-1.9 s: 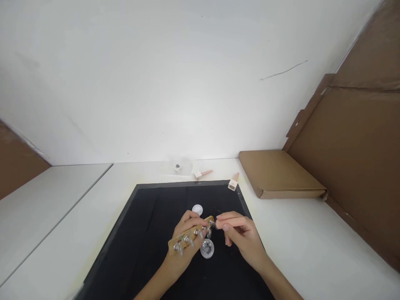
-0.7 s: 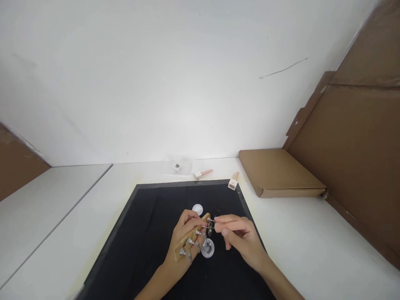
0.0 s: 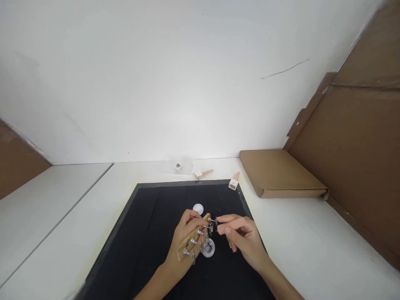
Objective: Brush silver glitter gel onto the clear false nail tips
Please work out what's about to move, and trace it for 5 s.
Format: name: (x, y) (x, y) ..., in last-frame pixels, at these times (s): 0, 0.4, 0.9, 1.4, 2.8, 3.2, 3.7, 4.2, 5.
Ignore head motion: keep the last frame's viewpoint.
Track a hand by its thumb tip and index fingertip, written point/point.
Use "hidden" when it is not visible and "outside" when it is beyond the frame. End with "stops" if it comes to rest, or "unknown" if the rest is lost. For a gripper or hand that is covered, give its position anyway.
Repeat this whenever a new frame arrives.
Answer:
wooden stand with clear nail tips: (194, 237) (194, 238) (193, 237) (193, 238) (193, 238) (192, 238) (191, 236) (188, 225) (193, 233)
pink-handled gel brush: (229, 226) (226, 226) (226, 227) (222, 231) (228, 226) (226, 226) (229, 222) (230, 227) (232, 229)
left hand: (206, 229)/(210, 230) (205, 229)/(211, 230) (203, 230)/(209, 227) (204, 231)/(210, 229) (202, 233)/(211, 229) (204, 231)/(210, 230) (205, 228)/(209, 229) (201, 221)/(199, 222) (200, 230)/(198, 231)
right hand: (224, 227)/(220, 236) (216, 229)/(210, 226) (220, 230)/(214, 236) (213, 235)/(205, 227) (224, 229)/(220, 239) (218, 229)/(219, 238) (222, 223)/(214, 219) (223, 228)/(216, 223) (228, 233)/(218, 229)

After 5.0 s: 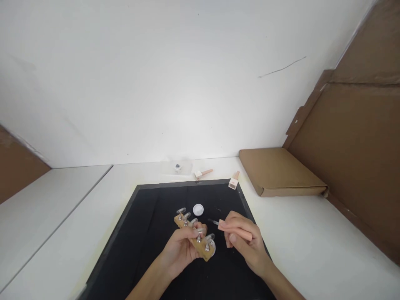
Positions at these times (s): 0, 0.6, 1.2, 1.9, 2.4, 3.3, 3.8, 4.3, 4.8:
wooden stand with clear nail tips: (194, 235) (201, 244) (201, 245) (199, 243) (201, 245) (200, 242) (201, 245) (200, 245) (196, 243)
pink-handled gel brush: (233, 230) (230, 241) (231, 244) (233, 244) (231, 242) (234, 244) (231, 242) (231, 242) (233, 237)
left hand: (201, 232)/(198, 233) (205, 244)/(208, 239) (205, 244)/(207, 240) (203, 241)/(203, 242) (206, 243)/(206, 241) (204, 240)/(204, 240) (206, 244)/(205, 244) (205, 245)/(205, 245) (202, 242)/(202, 244)
right hand: (229, 234)/(219, 230) (226, 243)/(214, 249) (227, 244)/(217, 256) (227, 241)/(221, 259) (229, 242)/(218, 255) (224, 240)/(220, 260) (228, 239)/(219, 257) (226, 238)/(219, 257) (232, 231)/(222, 249)

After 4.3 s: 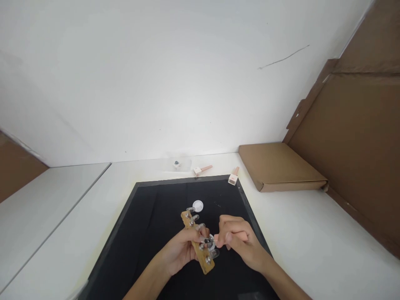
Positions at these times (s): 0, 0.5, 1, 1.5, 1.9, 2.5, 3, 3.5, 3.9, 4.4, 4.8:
wooden stand with clear nail tips: (198, 241) (194, 239) (197, 240) (195, 239) (192, 235) (185, 222) (182, 224) (180, 227) (180, 230) (181, 233) (182, 236)
pink-handled gel brush: (229, 238) (231, 233) (227, 235) (228, 233) (229, 231) (223, 222) (221, 226) (226, 220) (231, 220) (227, 225) (226, 223)
left hand: (203, 241)/(203, 241) (200, 238)/(199, 240) (204, 241)/(202, 241) (201, 238)/(199, 241) (201, 232)/(198, 236) (196, 224)/(192, 214) (204, 232)/(200, 223) (205, 229)/(204, 220) (208, 232)/(207, 226) (209, 232)/(206, 231) (211, 238)/(207, 237)
right hand: (223, 234)/(217, 254) (230, 227)/(220, 245) (220, 225)/(215, 248) (222, 222)/(217, 245) (223, 218)/(218, 240) (210, 225)/(208, 223) (207, 234)/(205, 227) (216, 218)/(212, 215) (227, 223)/(224, 229) (220, 228)/(221, 238) (220, 228)/(221, 237)

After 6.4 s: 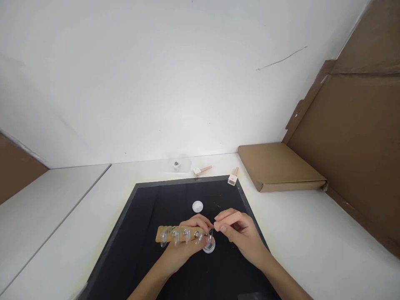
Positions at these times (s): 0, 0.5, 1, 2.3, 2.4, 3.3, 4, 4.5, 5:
wooden stand with clear nail tips: (184, 234) (183, 235) (184, 236) (186, 237) (187, 238) (181, 222) (182, 221) (185, 221) (185, 222)
left hand: (211, 238)/(207, 239) (210, 238)/(207, 236) (210, 236)/(207, 235) (215, 238)/(212, 241) (215, 238)/(213, 242) (207, 228)/(204, 229) (202, 222)/(199, 221) stops
right hand: (220, 226)/(219, 233) (225, 221)/(221, 226) (224, 222)/(222, 230) (219, 227)/(228, 240) (218, 226)/(227, 240) (225, 219)/(218, 221) (222, 224)/(213, 229) (221, 231)/(210, 230) (220, 231)/(209, 230)

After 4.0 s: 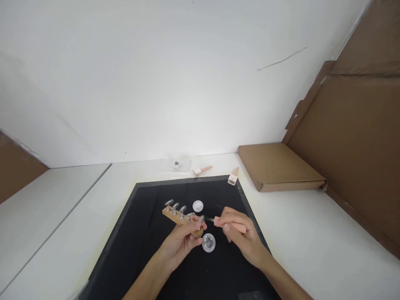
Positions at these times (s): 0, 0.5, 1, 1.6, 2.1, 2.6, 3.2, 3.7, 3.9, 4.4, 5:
wooden stand with clear nail tips: (182, 220) (186, 221) (186, 221) (183, 223) (180, 222) (179, 222) (181, 222) (184, 227) (184, 228) (183, 229) (186, 232)
pink-handled gel brush: (227, 224) (227, 228) (226, 227) (227, 223) (229, 224) (230, 227) (229, 235) (229, 234) stops
left hand: (203, 221)/(200, 220) (203, 222)/(201, 220) (203, 222)/(201, 220) (201, 222)/(199, 222) (204, 230)/(199, 226) (207, 231)/(200, 228) (211, 237)/(201, 231) (214, 242)/(205, 237) (214, 243)/(206, 238) (214, 243)/(205, 237) (217, 244)/(209, 242)
right hand: (223, 224)/(213, 229) (221, 230)/(210, 229) (220, 230)/(209, 230) (221, 223)/(213, 226) (223, 223)/(215, 229) (224, 228)/(215, 235) (221, 235)/(215, 252) (222, 230)/(215, 248) (221, 226)/(216, 242) (227, 226)/(221, 250) (223, 222)/(219, 245)

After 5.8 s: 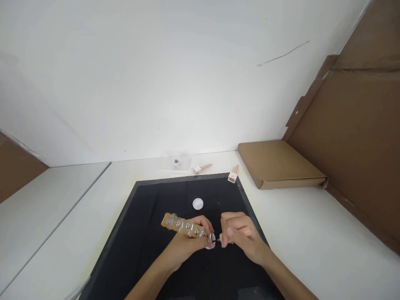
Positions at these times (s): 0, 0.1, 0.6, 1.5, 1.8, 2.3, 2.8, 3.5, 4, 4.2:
wooden stand with clear nail tips: (187, 228) (187, 228) (187, 231) (186, 228) (186, 228) (184, 218) (193, 216) (192, 223) stops
pink-handled gel brush: (233, 235) (232, 235) (234, 227) (231, 230) (233, 226) (228, 216) stops
left hand: (217, 241)/(209, 237) (217, 241)/(209, 237) (218, 243)/(209, 240) (216, 242)/(208, 237) (216, 242)/(208, 237) (204, 219)/(204, 213) (197, 213)/(206, 213) (197, 214)/(202, 230) (196, 212)/(204, 233) (195, 212)/(207, 229)
right hand: (223, 226)/(221, 251) (221, 228)/(220, 252) (224, 216)/(222, 239) (221, 219)/(219, 241) (223, 216)/(220, 236) (222, 215)/(214, 213) stops

